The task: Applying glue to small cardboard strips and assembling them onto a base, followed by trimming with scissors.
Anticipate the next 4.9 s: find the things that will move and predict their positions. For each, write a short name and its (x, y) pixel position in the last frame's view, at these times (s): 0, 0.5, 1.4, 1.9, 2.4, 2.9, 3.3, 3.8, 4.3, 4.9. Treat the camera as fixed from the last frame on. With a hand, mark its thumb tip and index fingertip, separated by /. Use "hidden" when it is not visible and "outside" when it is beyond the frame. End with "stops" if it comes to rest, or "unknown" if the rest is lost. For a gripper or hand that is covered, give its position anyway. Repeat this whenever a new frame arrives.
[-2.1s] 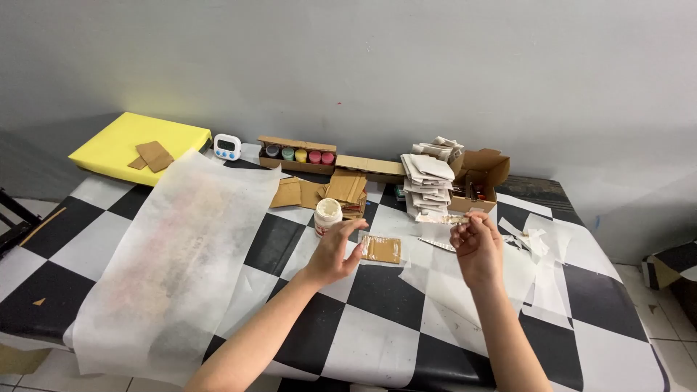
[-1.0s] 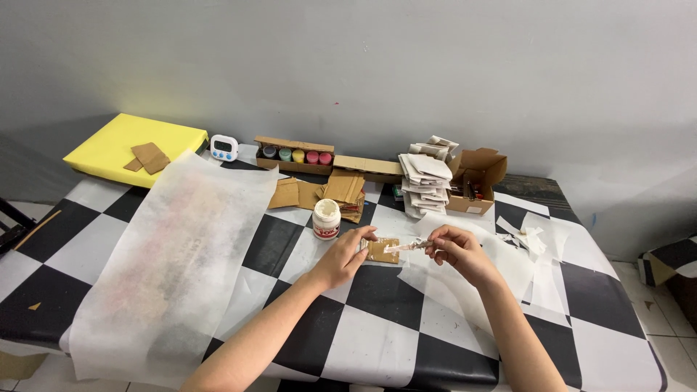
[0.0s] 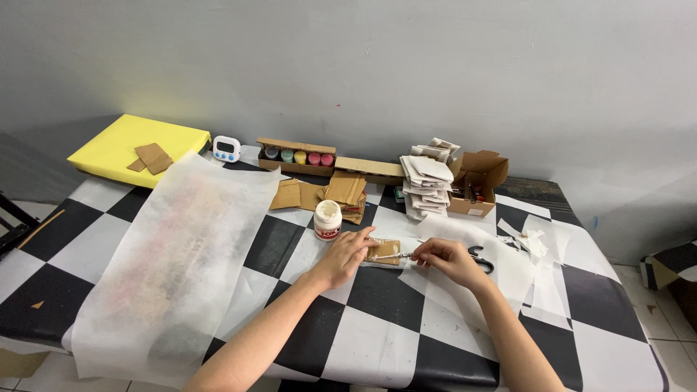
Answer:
glue-covered wooden stick: (396, 256) (394, 257) (401, 258) (397, 264) (411, 266) (399, 264) (399, 256) (395, 259) (401, 263) (401, 257)
right hand: (423, 255)/(414, 253) (416, 258)/(410, 254) (422, 265)/(418, 262) (419, 271)/(417, 270) (432, 272)/(430, 273) (417, 265)/(414, 266) (426, 256)/(412, 251) (413, 264)/(406, 260) (422, 263)/(424, 253) (433, 143)/(440, 120)

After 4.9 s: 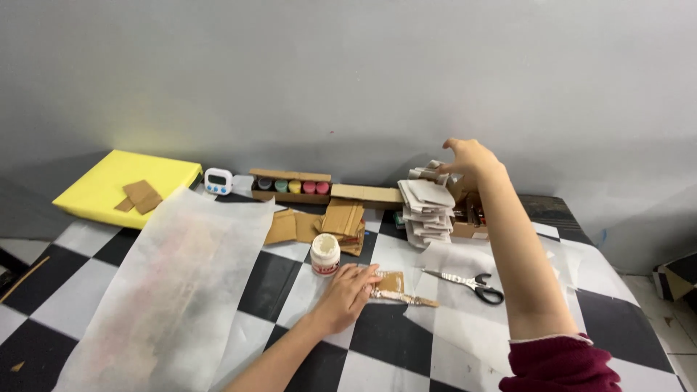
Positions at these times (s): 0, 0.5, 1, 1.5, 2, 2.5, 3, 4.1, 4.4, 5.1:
glue-covered wooden stick: (405, 297) (405, 297) (405, 297) (405, 297) (405, 297) (405, 297) (405, 297) (413, 293) (403, 300) (419, 294)
right hand: (439, 171)/(445, 147) (448, 188)/(434, 170) (449, 173)/(439, 174) (434, 223)/(431, 194) (433, 258)/(424, 199) (431, 229)/(425, 183) (412, 226)/(413, 187) (432, 301)/(428, 293) (417, 306)/(408, 295) (436, 301)/(426, 295)

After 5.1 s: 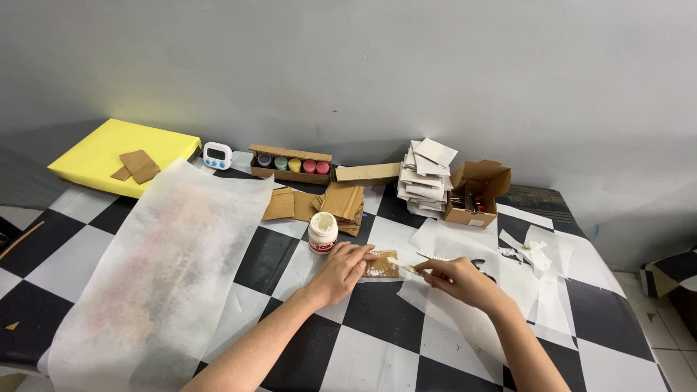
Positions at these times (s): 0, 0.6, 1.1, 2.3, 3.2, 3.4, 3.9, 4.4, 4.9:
glue-covered wooden stick: (412, 270) (395, 282) (413, 277) (409, 276) (413, 278) (425, 273) (414, 257) (408, 246) (389, 258)
left hand: (361, 262)/(372, 248) (364, 261)/(375, 248) (362, 263)/(372, 249) (360, 263)/(372, 250) (361, 262)/(371, 248) (361, 265)/(373, 247) (362, 264)/(373, 241) (394, 281)/(398, 275) (384, 268)/(382, 286)
right hand: (428, 278)/(418, 273) (405, 292)/(404, 289) (429, 282)/(423, 282) (427, 286)/(419, 282) (429, 286)/(422, 282) (438, 279)/(430, 277) (432, 265)/(419, 245) (415, 269)/(415, 257) (395, 289)/(403, 247)

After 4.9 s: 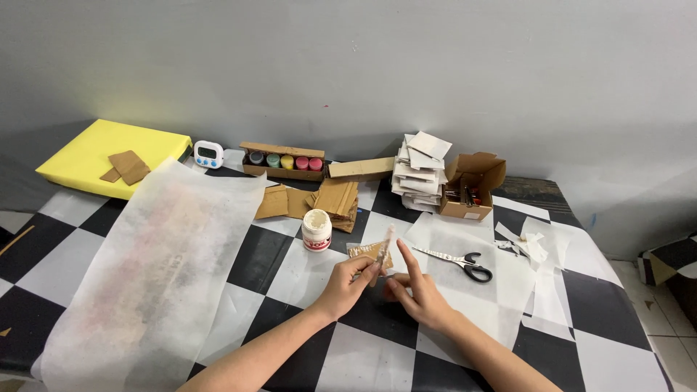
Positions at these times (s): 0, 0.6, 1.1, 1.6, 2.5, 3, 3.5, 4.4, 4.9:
glue-covered wooden stick: (382, 254) (383, 251) (382, 249) (381, 251) (375, 249) (381, 258) (381, 256) (378, 241) (319, 197)
left hand: (378, 264)/(377, 282) (374, 263)/(373, 278) (373, 261)/(371, 278) (376, 262)/(372, 279) (368, 257)/(360, 267) (373, 263)/(365, 268) (371, 262)/(365, 267) (367, 254)/(365, 258) (302, 215)/(305, 206)
right hand: (390, 284)/(398, 241) (402, 262)/(390, 243) (415, 251)/(411, 224) (402, 259)/(388, 240) (390, 266)/(387, 248) (395, 269)/(392, 261) (397, 267)/(392, 259) (404, 274)/(397, 264) (401, 276)/(394, 261)

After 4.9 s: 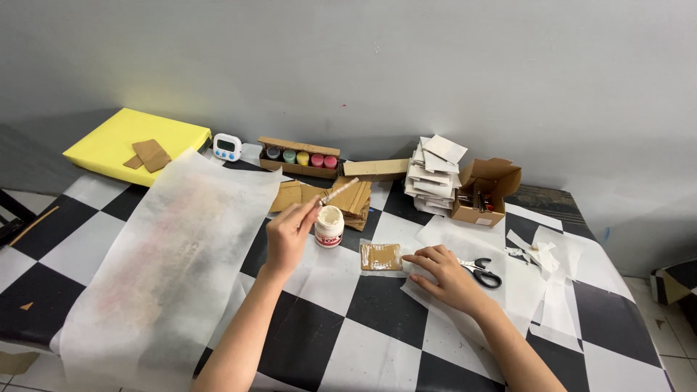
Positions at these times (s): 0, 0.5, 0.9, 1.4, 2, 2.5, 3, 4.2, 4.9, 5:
glue-covered wooden stick: (334, 194) (320, 211) stops
left hand: (317, 210)/(320, 202) (315, 206)/(309, 205) (322, 207)/(326, 201) (325, 211)/(320, 194) (324, 208)/(321, 195) (377, 279)/(381, 237) (369, 278)/(371, 237) (353, 242)/(362, 234) (362, 263)/(373, 231) (360, 261)/(367, 232)
right hand: (410, 277)/(404, 261) (411, 276)/(405, 259) (411, 277)/(405, 260) (411, 277)/(403, 256) (411, 277)/(402, 254) (398, 278)/(394, 244) (401, 274)/(398, 242) stops

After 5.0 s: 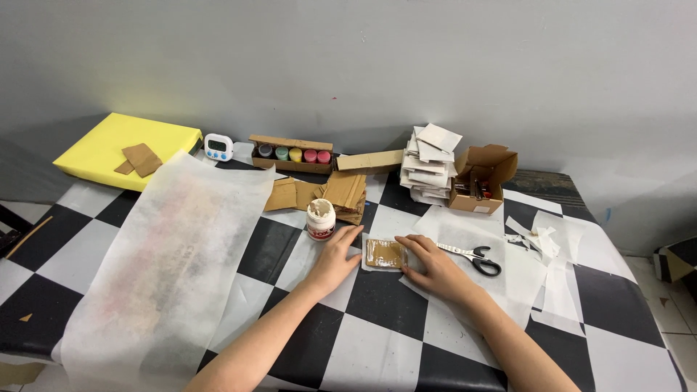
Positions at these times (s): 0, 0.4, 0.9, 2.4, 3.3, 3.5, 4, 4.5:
left hand: (357, 256)/(363, 227) (360, 259)/(363, 246) (364, 258)/(369, 245) (367, 260)/(372, 252) (370, 262)/(373, 243) (371, 264)/(374, 243) (371, 265)/(374, 245) (372, 265)/(379, 253)
right hand: (403, 270)/(395, 238) (404, 269)/(394, 251) (404, 270)/(393, 252) (403, 269)/(394, 254) (402, 269)/(394, 252) (404, 270)/(394, 239) (422, 251)/(426, 213) (435, 235)/(433, 213)

